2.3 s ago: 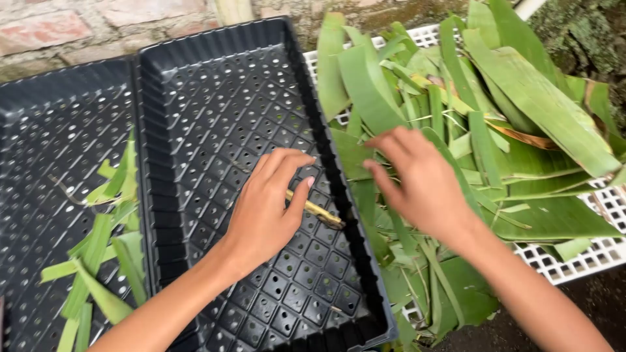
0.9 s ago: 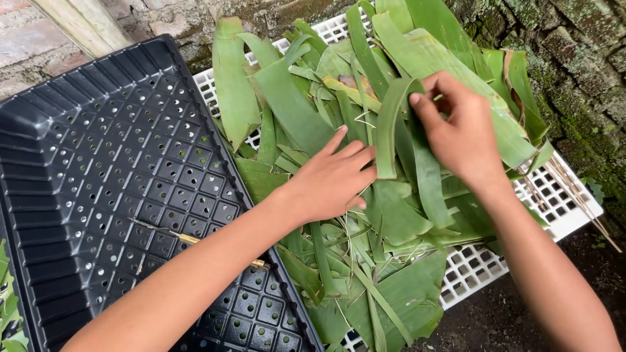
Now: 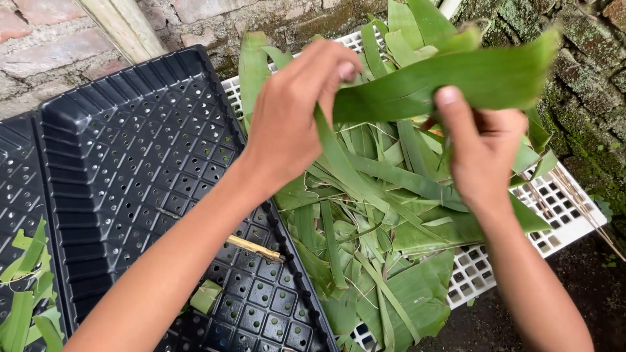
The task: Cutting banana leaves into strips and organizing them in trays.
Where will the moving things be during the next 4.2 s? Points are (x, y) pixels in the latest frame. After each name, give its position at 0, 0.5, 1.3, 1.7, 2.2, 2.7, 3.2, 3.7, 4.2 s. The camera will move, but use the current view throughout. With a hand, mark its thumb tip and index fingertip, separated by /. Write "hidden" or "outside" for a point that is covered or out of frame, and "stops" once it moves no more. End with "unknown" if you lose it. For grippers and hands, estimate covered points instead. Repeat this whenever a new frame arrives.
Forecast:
long green banana leaf strip: (435, 86) (452, 83) (281, 215) (191, 303) (193, 303) (238, 275) (215, 309) (169, 261) (143, 307)
thin banana leaf edge strip: hidden (327, 106) outside outside outside (304, 349) (229, 351) outside (255, 318)
left hand: (336, 71)/(356, 76) (329, 75)/(341, 97) (290, 216)/(313, 203) (197, 284)/(186, 311) (209, 283)/(204, 262) (272, 264)/(286, 183) (228, 273)/(249, 260) (199, 278)/(198, 276) (180, 305)/(199, 270)
right hand: (444, 94)/(438, 115) (507, 60)/(511, 112) (321, 182)/(315, 190) (280, 241)/(259, 169) (258, 287)/(274, 297) (280, 244)/(273, 262) (240, 256)/(242, 277) (221, 286)/(241, 312) (254, 275)/(270, 299)

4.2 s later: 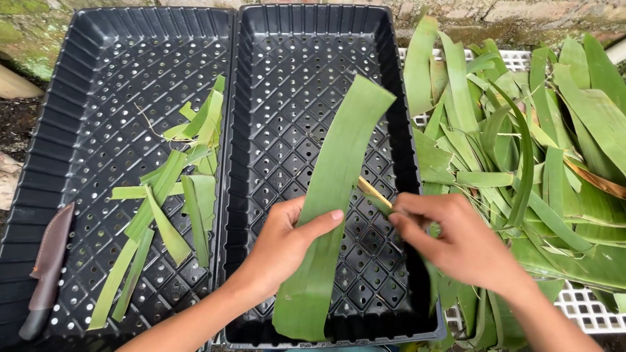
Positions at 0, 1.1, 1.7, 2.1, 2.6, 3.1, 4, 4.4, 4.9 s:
long green banana leaf strip: (328, 200) (356, 201) (361, 182) (337, 205) (346, 171) (345, 180) (335, 99) (338, 105) (334, 103)
thin banana leaf edge strip: (428, 249) (543, 207) (548, 189) hidden hidden hidden hidden hidden hidden
left hand: (342, 215)/(350, 196) (361, 214)/(372, 208) (366, 209)/(380, 190) (296, 204)/(285, 236) (344, 152)/(346, 123) (341, 245)/(357, 245) (340, 164)/(346, 164) (335, 175)/(339, 177) (336, 175)/(341, 178)
right hand: (394, 221)/(403, 247) (548, 151)/(539, 171) (370, 191)/(388, 211) (436, 162)/(464, 98) (378, 229)/(370, 235) (347, 240)/(349, 254) (346, 170)/(350, 173) (346, 175)/(346, 176) (349, 178)/(347, 178)

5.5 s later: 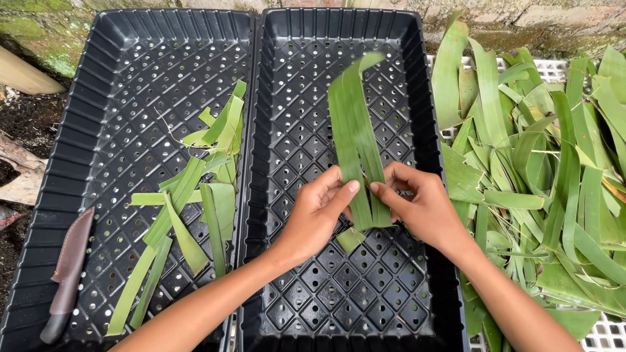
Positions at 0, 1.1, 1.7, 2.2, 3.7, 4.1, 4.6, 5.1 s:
long green banana leaf strip: (352, 137) (336, 164) (169, 99) (292, 128) (384, 147) (386, 245) (346, 238) (342, 226)
narrow green banana leaf strip: (375, 152) (394, 125) (488, 65) (475, 65) (436, 176) (391, 235) (371, 237) (349, 240)
left hand: (354, 186)/(369, 177) (286, 215)/(278, 237) (108, 193)/(119, 203) (310, 203)/(322, 207) (318, 229)/(304, 251) (316, 207)/(304, 222) (338, 170)/(370, 184) (326, 148)/(346, 165)
right hand: (377, 188)/(381, 198) (460, 136)/(458, 146) (551, 106)/(545, 117) (498, 110)/(488, 135) (388, 226)/(394, 213) (344, 228)/(363, 239) (356, 199)/(353, 244) (339, 229)/(365, 255)

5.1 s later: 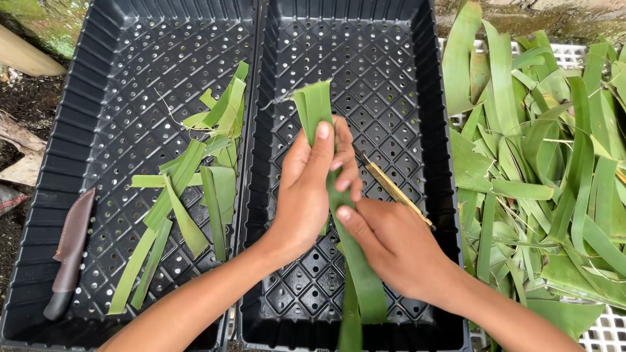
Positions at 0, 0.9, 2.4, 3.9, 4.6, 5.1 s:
long green banana leaf strip: (344, 210) (318, 173) (412, 180) (551, 148) (574, 133) (519, 180)
narrow green banana leaf strip: (350, 225) (321, 178) hidden hidden hidden hidden
left hand: (329, 128)/(350, 146) (261, 54)/(293, 70) (431, 102)/(445, 126) (610, 138)/(601, 137) (622, 123)/(610, 119) (566, 213)/(575, 191)
right hand: (341, 214)/(367, 241) (352, 257)/(355, 280) (477, 125)/(472, 123) outside (572, 237)/(598, 204) (620, 248)/(614, 226)

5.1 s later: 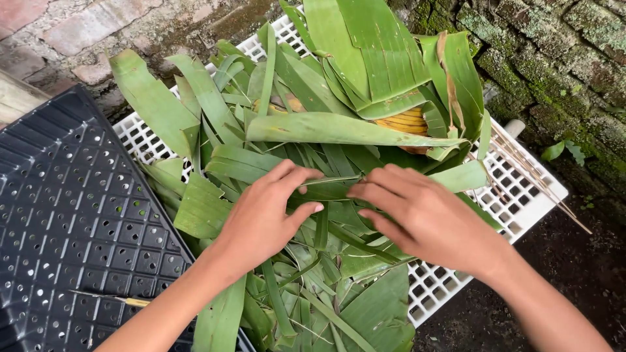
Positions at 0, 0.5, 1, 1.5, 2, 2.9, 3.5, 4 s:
long green banana leaf strip: (264, 210) (226, 221) (219, 206) (217, 229) (211, 228) (257, 246) (239, 239) (267, 229)
long pale bent banana leaf strip: (445, 180) (419, 179) (374, 130) (377, 159) (391, 161) (359, 126) (349, 142) (342, 129)
left hand: (320, 208)/(321, 177) (267, 191)/(268, 186) (276, 163)/(267, 127) (276, 162)/(276, 161) (266, 161)/(266, 162) (342, 190)/(329, 183) (309, 198)/(313, 199) (345, 194)/(330, 207)
right hand: (369, 215)/(351, 201) (430, 202)/(428, 175) (345, 149)/(352, 150) (407, 172)/(425, 156) (399, 173)/(419, 137) (357, 164)/(353, 145) (367, 197)/(370, 172) (354, 192)/(361, 193)

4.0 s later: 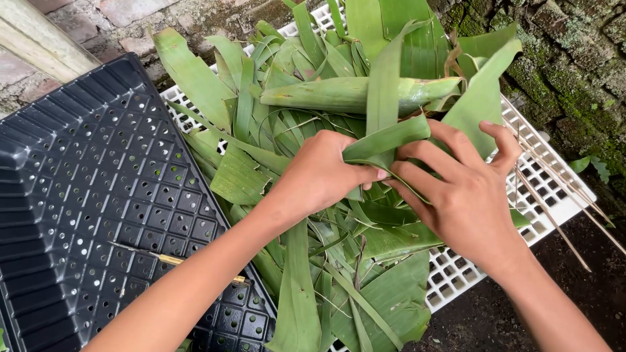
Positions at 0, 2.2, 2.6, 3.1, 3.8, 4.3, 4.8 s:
knife with yellow wooden handle: (170, 259) (180, 293) (373, 256) (464, 250) (470, 241) (455, 207) (452, 207)
long green banana leaf strip: (303, 200) outside (291, 191) (370, 191) (369, 189) (367, 216) (367, 218)
long pale bent banana leaf strip: (382, 112) (449, 153) (449, 153) (449, 153) (418, 102) (404, 119) (400, 122)
left hand: (382, 174)/(366, 184) outside (301, 196)/(325, 175) (455, 165)/(435, 175) (420, 142)/(421, 145) (404, 179)/(401, 176) (407, 182)/(394, 178)
right hand: (389, 174)/(397, 175) (225, 300)/(230, 310) (396, 283)/(401, 287) (477, 278)/(475, 283) (476, 270)/(475, 276) (464, 239)/(472, 242) (460, 239)/(470, 246)

